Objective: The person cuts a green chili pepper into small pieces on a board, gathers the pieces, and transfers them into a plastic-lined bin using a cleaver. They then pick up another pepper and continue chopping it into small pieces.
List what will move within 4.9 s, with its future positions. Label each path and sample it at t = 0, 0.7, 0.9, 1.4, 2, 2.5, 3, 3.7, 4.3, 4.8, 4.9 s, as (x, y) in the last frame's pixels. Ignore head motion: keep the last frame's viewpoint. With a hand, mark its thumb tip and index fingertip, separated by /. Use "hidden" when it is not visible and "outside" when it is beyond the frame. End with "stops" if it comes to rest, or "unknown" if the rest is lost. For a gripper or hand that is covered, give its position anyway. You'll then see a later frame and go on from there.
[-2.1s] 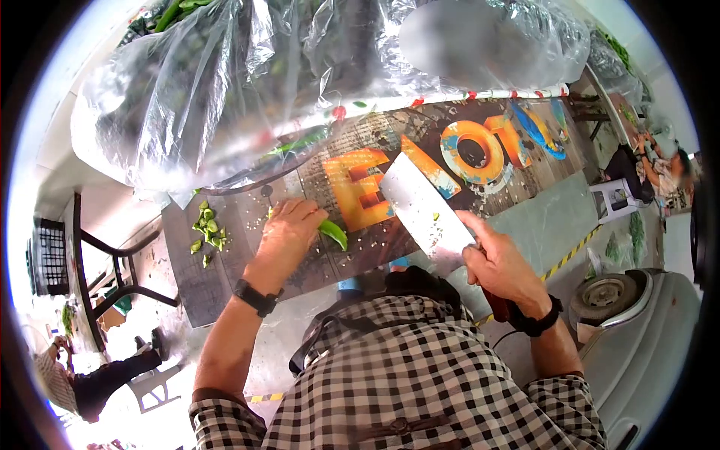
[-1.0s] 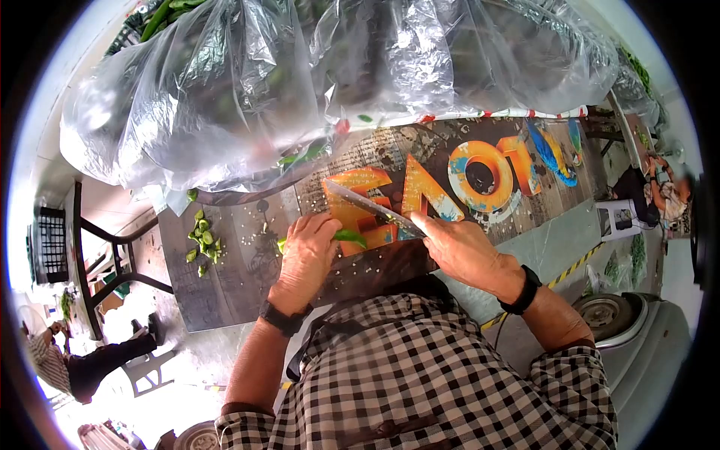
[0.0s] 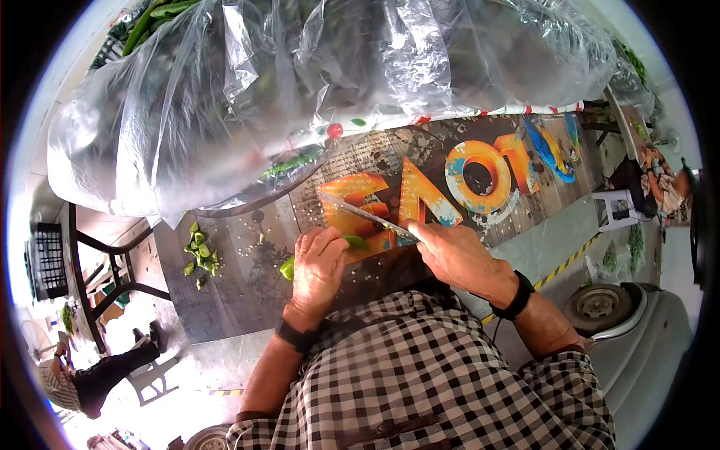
steel cleaver: (369, 217) (370, 217) (370, 218) (363, 229) (357, 240) (357, 233) (357, 232) (362, 248) (366, 244) (381, 232) (380, 230)
green chili pepper: (322, 247) (315, 243) (315, 245) (315, 246) (313, 249) (313, 247) (313, 249) (313, 255) (313, 253) (316, 257) (317, 262)
left hand: (341, 253)/(344, 238) (336, 248)/(340, 235) (336, 243)/(338, 234) (333, 252)/(339, 240) (336, 255)/(340, 249) (335, 252)/(338, 242) (335, 255)/(339, 242) (339, 259)/(340, 253) (338, 254)/(340, 248) stops
right hand: (423, 250)/(408, 224) (423, 249)/(412, 226) (422, 248)/(412, 225) (421, 269)/(411, 244) (414, 276)/(404, 253) (417, 272)/(406, 246) (416, 270)/(403, 245) (416, 289)/(405, 265) (417, 279)/(406, 254) (431, 267)/(421, 245) (430, 265)/(420, 244)

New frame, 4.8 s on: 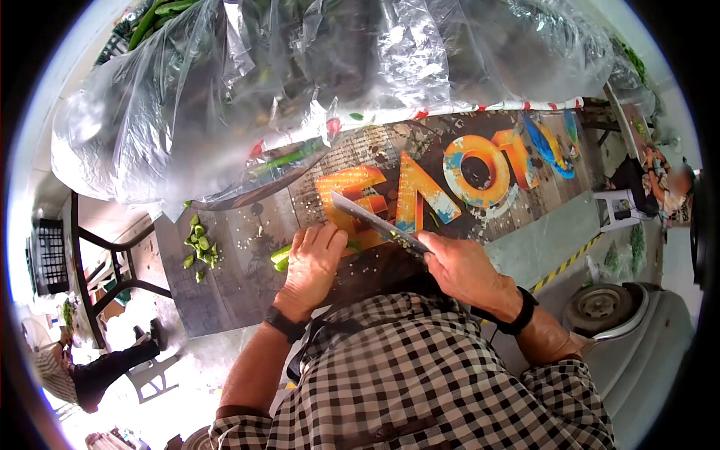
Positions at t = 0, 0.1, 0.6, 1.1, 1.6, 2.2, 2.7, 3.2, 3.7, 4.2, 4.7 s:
steel cleaver: (378, 223) (377, 221) (378, 214) (370, 215) (356, 229) (348, 234) (357, 236) (361, 227) (352, 226) (350, 225) (335, 224)
green chili pepper: (314, 249) (315, 253) (300, 244) (302, 253) (300, 249) (296, 247) (295, 245) (301, 240) stops
left hand: (341, 251)/(342, 238) (340, 252)/(342, 239) (325, 244)/(329, 229) (328, 255)/(334, 246) (327, 255)/(333, 245) (323, 252)/(327, 243) (324, 249)/(328, 240) (330, 244)/(332, 239) (329, 243)/(329, 235) (326, 243)/(330, 236) (323, 246)/(328, 234)
right hand: (429, 258)/(418, 236) (427, 256)/(417, 235) (429, 246)/(420, 226) (427, 248)/(416, 224) (425, 252)/(408, 230) (420, 256)/(401, 235) (419, 262)/(402, 240) (424, 253)/(411, 233) (415, 247)/(400, 226) (419, 247)/(399, 224) (405, 249)/(386, 228)

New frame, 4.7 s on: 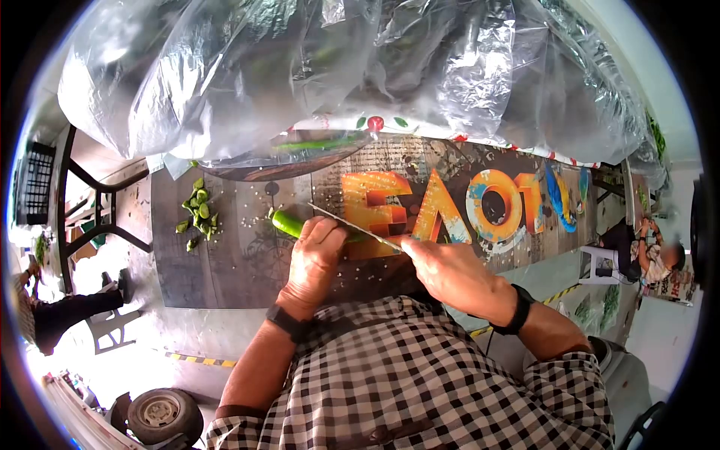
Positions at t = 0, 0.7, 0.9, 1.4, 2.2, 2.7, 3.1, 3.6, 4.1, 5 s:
steel cleaver: (357, 227) (370, 231) (369, 228) (343, 212) (366, 231) (333, 211) (374, 204) (391, 228) (391, 230) (364, 220)
green chili pepper: (314, 233) (315, 232) (314, 233) (315, 234) (314, 233) (314, 234) (325, 230) (350, 232) (346, 232) (342, 233)
left hand: (336, 245)/(345, 234) (340, 241)/(344, 236) (340, 241)/(344, 238) (340, 241)/(346, 236) (339, 239)/(343, 235) (335, 248)/(342, 239) (347, 239)/(351, 234) (364, 244)/(369, 239) stops
right hand: (420, 268)/(408, 244) (430, 271)/(422, 248) (429, 270)/(421, 249) (391, 250)/(385, 231) (418, 279)/(413, 255) (387, 252)/(382, 234) (421, 247)/(416, 225) (447, 276)/(442, 255) (444, 270)/(441, 258) (422, 260)/(418, 246)

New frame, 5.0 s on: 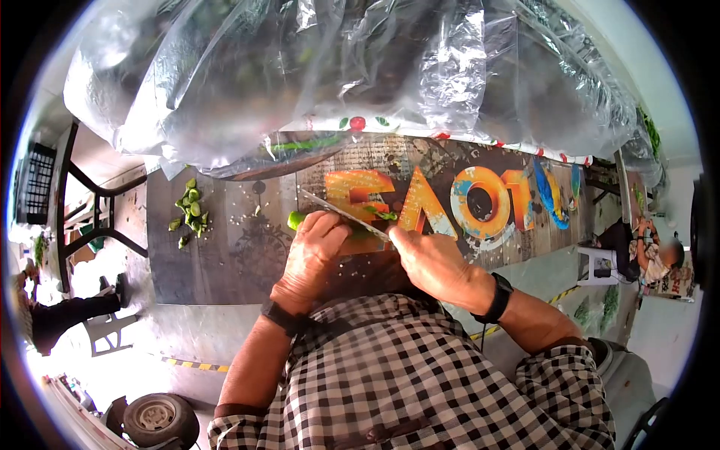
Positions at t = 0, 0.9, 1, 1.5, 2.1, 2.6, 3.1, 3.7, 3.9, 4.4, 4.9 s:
steel cleaver: (344, 215) (356, 223) (343, 216) (379, 211) (367, 228) (324, 205) (367, 216) (350, 222) (317, 203) (359, 217) (354, 225)
left hand: (343, 238)/(349, 233) (338, 236)/(342, 231) (339, 235)/(342, 231) (339, 236)/(343, 228) (335, 236)/(341, 229) (338, 236)/(343, 232) (331, 237)/(338, 229) stops
right hand: (403, 254)/(398, 240) (412, 264)/(412, 251) (400, 256)/(399, 245) (422, 259)/(422, 243) (418, 273)/(419, 261) (378, 247)/(378, 237) (414, 267)/(417, 254) (404, 271)/(402, 253) (371, 248)/(369, 235) (406, 266)/(407, 248) (403, 272)/(404, 257)

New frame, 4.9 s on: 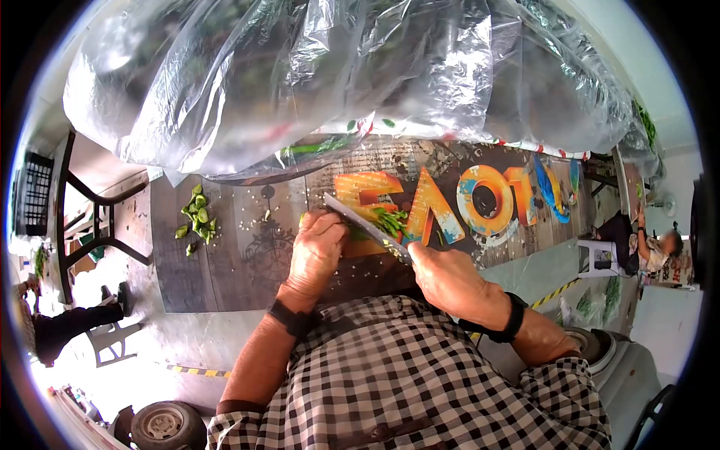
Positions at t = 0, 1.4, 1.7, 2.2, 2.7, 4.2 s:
steel cleaver: (367, 226) (347, 215) (329, 200) (361, 219) (351, 222) (333, 210)
right hand: (416, 271)/(417, 256) (396, 260)/(397, 248) (379, 242)/(379, 230) (409, 266)/(409, 248) (402, 270)/(398, 247) (383, 258)/(381, 243)

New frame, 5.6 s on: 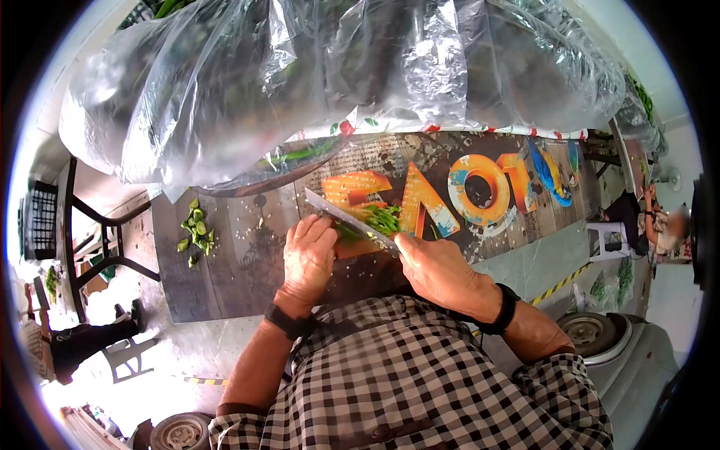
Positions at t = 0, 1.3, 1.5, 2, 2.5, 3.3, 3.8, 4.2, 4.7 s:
steel cleaver: (351, 220) (357, 213) (357, 217) (347, 222) (313, 204) (355, 221) (365, 214) stops
right hand: (404, 262)/(402, 247) (406, 253)/(406, 242) (407, 254)/(409, 242) (402, 260)/(402, 248) (364, 241)/(362, 228) (407, 261)/(404, 245) (414, 256)/(411, 236) (413, 262)/(407, 234) (413, 257)/(413, 246)

